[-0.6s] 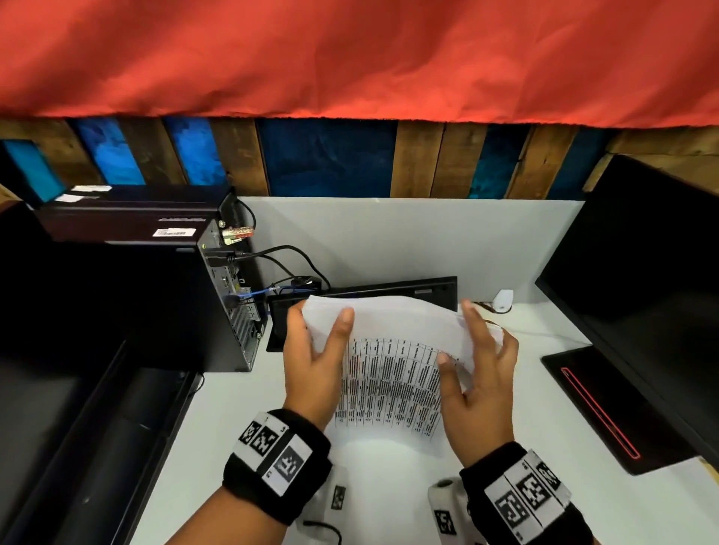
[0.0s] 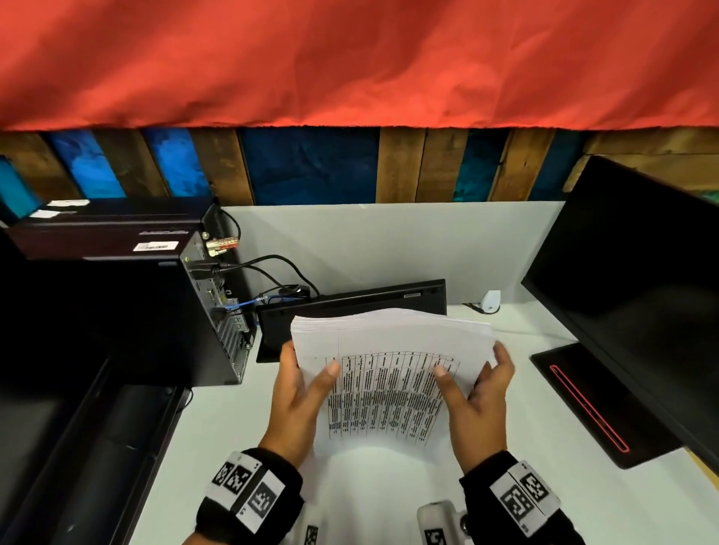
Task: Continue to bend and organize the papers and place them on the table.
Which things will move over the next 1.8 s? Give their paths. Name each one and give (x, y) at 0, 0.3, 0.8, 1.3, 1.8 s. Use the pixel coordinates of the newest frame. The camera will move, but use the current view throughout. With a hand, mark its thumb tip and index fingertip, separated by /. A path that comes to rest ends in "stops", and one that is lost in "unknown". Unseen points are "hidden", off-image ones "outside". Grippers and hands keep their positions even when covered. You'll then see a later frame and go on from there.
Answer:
stack of printed papers: (389, 380) (384, 371) (376, 370) (376, 380) (452, 392)
left hand: (337, 367)/(322, 333) (329, 380)/(325, 351) (321, 398)/(319, 371) (318, 426)/(323, 404) (401, 424)/(398, 418)
right hand: (435, 371)/(476, 336) (434, 379)/(444, 352) (428, 386)/(434, 359) (421, 419)/(423, 391) (506, 414)/(515, 408)

